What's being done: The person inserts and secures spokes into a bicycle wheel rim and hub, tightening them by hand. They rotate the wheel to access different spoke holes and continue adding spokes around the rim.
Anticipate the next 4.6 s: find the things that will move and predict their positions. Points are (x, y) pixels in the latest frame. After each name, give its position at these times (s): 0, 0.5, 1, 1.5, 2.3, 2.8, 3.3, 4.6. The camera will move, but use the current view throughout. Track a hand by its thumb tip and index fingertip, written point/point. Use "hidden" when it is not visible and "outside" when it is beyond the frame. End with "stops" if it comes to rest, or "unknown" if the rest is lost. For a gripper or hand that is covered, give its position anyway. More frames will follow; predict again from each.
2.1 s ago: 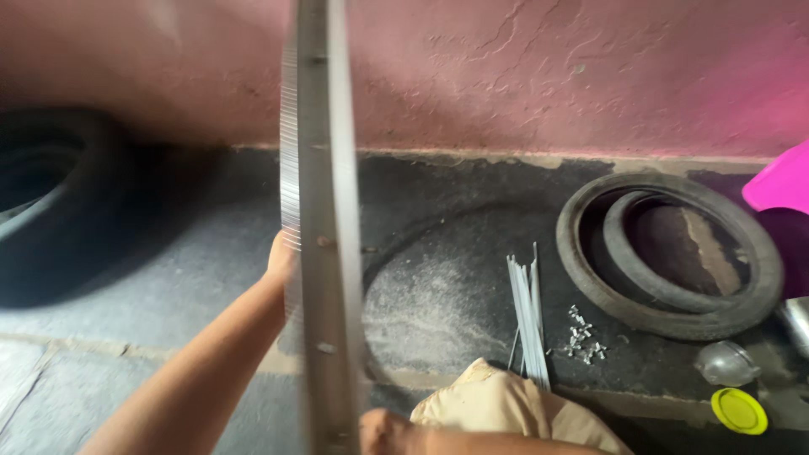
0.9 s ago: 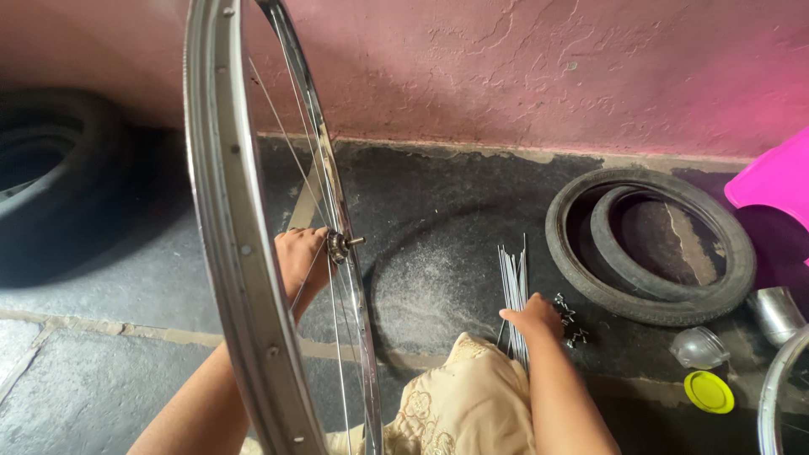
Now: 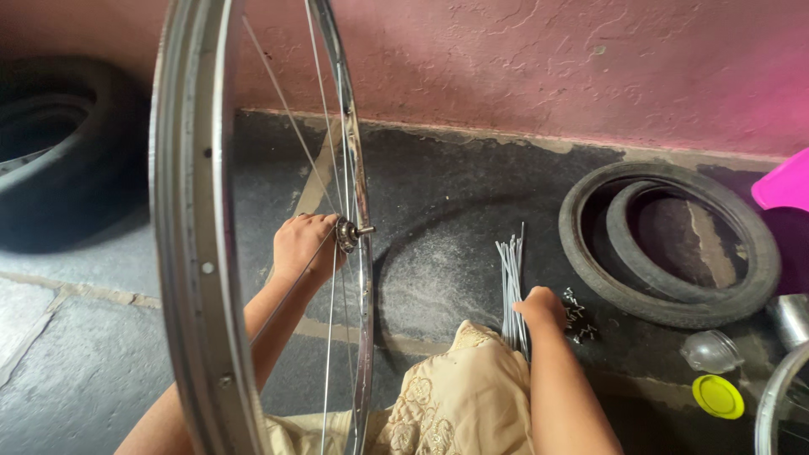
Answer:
partly laced silver bicycle wheel: (313, 235) (323, 238) (318, 236) (322, 232) (320, 242) (320, 253) stops
thin metal spoke: hidden hidden (530, 275) (383, 339) hidden hidden hidden (196, 305)
left hand: (335, 236)/(335, 233) (346, 231)/(343, 231) (344, 229)/(339, 230) (347, 223)/(340, 227) (343, 237)/(339, 236) (337, 250)/(336, 247) (314, 272)/(312, 258) (130, 331)/(132, 330)
right hand: (516, 307)/(529, 301) (517, 298)/(533, 294) (531, 283)/(542, 283) (412, 326)/(419, 319) (386, 269)/(392, 230) (362, 256)/(356, 227) (369, 251)/(361, 233) (367, 253)/(360, 235)

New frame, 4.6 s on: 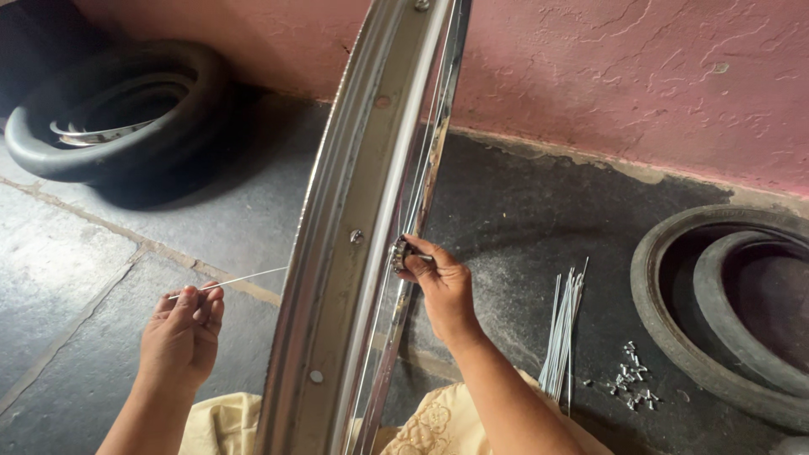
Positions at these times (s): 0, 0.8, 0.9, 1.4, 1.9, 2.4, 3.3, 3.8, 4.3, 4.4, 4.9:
thin metal spoke: (247, 278) (256, 289) (256, 289) (253, 289) (252, 291) (359, 276) (358, 276) (361, 274) (449, 269) (466, 271) (498, 296)
left hand: (189, 291)/(190, 291) (210, 295)/(213, 295) (210, 295)/(214, 294) (215, 294)/(219, 293) (218, 294)/(221, 293) (220, 295)/(224, 295) (218, 295)/(223, 295) (223, 292)/(227, 292) (322, 265)/(325, 256) (344, 258)/(346, 246) (385, 254)/(390, 232)

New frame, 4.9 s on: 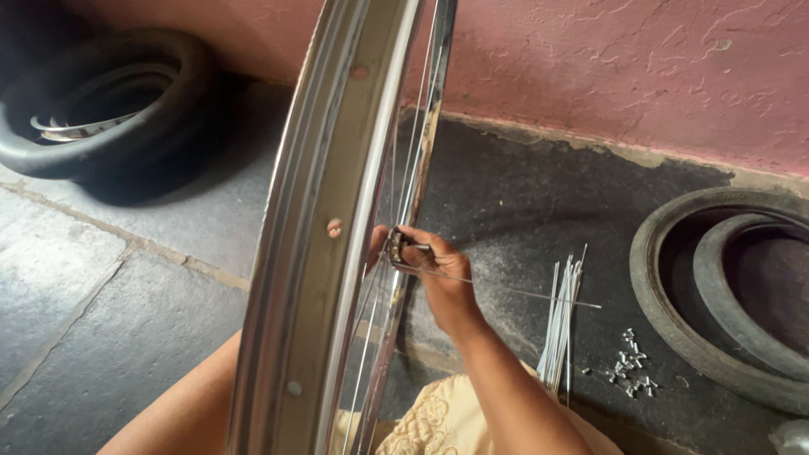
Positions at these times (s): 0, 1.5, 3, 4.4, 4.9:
partly laced silver bicycle wheel: (372, 243) (378, 226) (370, 214) (376, 245) (376, 245)
thin metal spoke: (496, 286) (364, 282) hidden hidden hidden
left hand: (381, 245)/(385, 223) (396, 231)/(406, 216) (380, 175)/(360, 148) (324, 336)/(365, 262) (331, 334)/(369, 263)
right hand: (407, 249)/(401, 229) (383, 285)/(365, 274) (383, 191)/(371, 186) unknown

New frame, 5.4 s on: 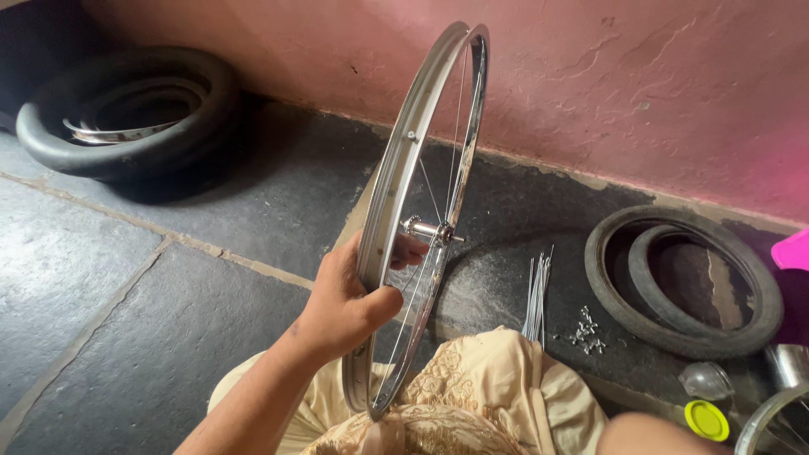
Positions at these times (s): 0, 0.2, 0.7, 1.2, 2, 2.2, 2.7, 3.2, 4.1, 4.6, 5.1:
partly laced silver bicycle wheel: (426, 230) (422, 228) (422, 225) (429, 224) (407, 207) (416, 220) (450, 229) (452, 232) (425, 235) stops
thin metal spoke: hidden hidden (398, 241) (400, 241) (438, 253) (447, 256) (466, 263) (458, 260) (442, 256) stops
small metal spoke nipple: hidden hidden hidden hidden hidden hidden hidden hidden (530, 319) (506, 300) (502, 300)
left hand: (388, 294)/(414, 248) (381, 294)/(406, 245) (344, 283)/(362, 230) (337, 284)/(362, 235) (400, 245)/(404, 206) (438, 301)/(439, 268) (478, 307)/(493, 299) (491, 309)/(496, 312) (488, 305)/(494, 304) (492, 302)/(502, 298) (487, 300)/(496, 297)
right hand: (634, 452)/outside (614, 357)/(631, 336) (605, 359)/(606, 345) (548, 341)/(547, 344) (485, 332)/(481, 328) (433, 398)/(435, 394) (460, 406)/(459, 400) (457, 415)/(455, 411) (540, 334)/(548, 321) (504, 313)/(509, 296) (500, 314)/(505, 298)

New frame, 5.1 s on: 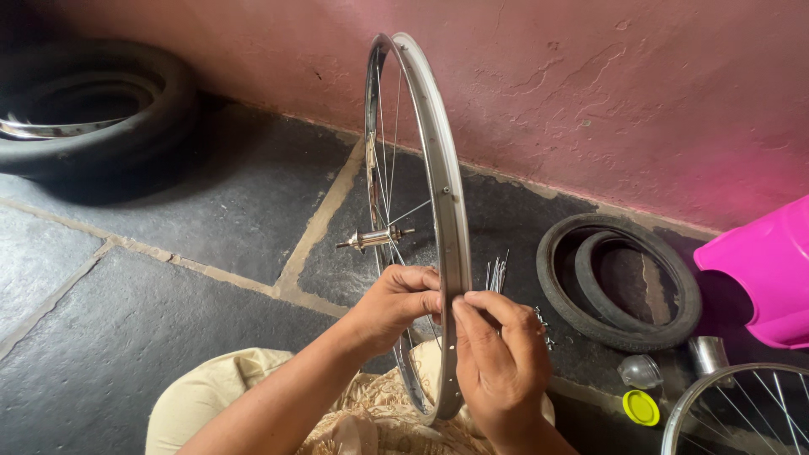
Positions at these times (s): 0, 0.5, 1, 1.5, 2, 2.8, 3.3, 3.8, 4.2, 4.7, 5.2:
partly laced silver bicycle wheel: (380, 238) (382, 238) (386, 238) (389, 238) (389, 236) (388, 235) (389, 234) (390, 236) (388, 235) (369, 223) (352, 208)
small metal spoke nipple: (458, 298) (458, 300) (457, 304) (455, 304) (449, 308) (446, 295) (444, 299) (449, 300) (440, 302) hidden hidden
left hand: (444, 301)/(453, 298) (446, 301)/(456, 297) (443, 308)/(456, 296) (441, 308)/(457, 294) (445, 305)/(460, 304) (436, 300)/(447, 294) (432, 303)/(444, 290) (437, 301)/(454, 297) (442, 303)/(450, 304) (375, 129)/(322, 67) (279, 109)/(308, 42)
right hand: (456, 312)/(460, 296) (456, 309)/(464, 297) (462, 330)/(458, 307) (467, 330)/(461, 304) (464, 346)/(518, 333) (449, 314)/(451, 293) (445, 314)/(451, 296) (417, 372)/(485, 320) (418, 368)/(465, 319) (346, 402)/(369, 317) (473, 331)/(496, 324)

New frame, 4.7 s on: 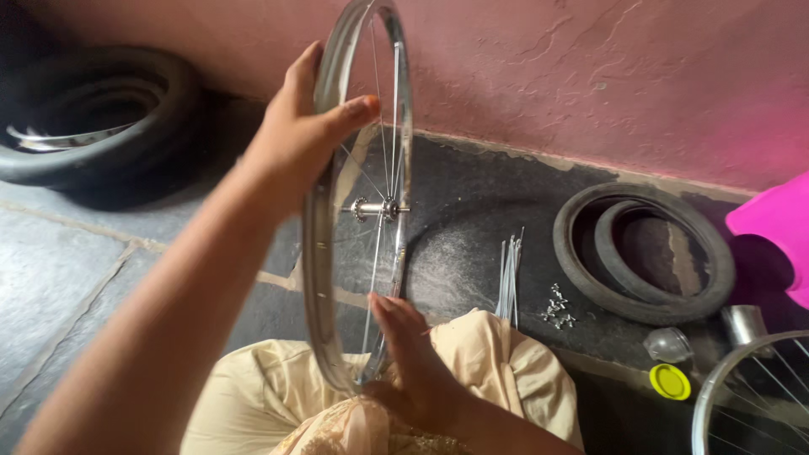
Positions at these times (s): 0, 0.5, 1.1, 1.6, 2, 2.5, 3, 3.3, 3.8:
partly laced silver bicycle wheel: (374, 209) (358, 195) (346, 194) (352, 208) (358, 197) (371, 230) (359, 205) stops
thin metal spoke: hidden hidden hidden hidden hidden (536, 246) (410, 280) (398, 275) (402, 272)
left hand: (372, 111)/(314, 51) (274, 100)/(297, 26) (286, 65)/(277, 59) (359, 67)/(343, 63) (368, 69)/(319, 54) (387, 45)/(335, 36) (367, 22)/(340, 17) (380, 26)/(341, 20) (393, 29)/(351, 17)
right hand: (365, 386)/(382, 303) (493, 311)/(516, 303) (502, 319)/(510, 319) (508, 304)/(519, 303) (510, 303)/(510, 305) (515, 275)/(515, 271) (424, 325)/(414, 317) (411, 318)/(403, 311) (415, 316)/(407, 309)

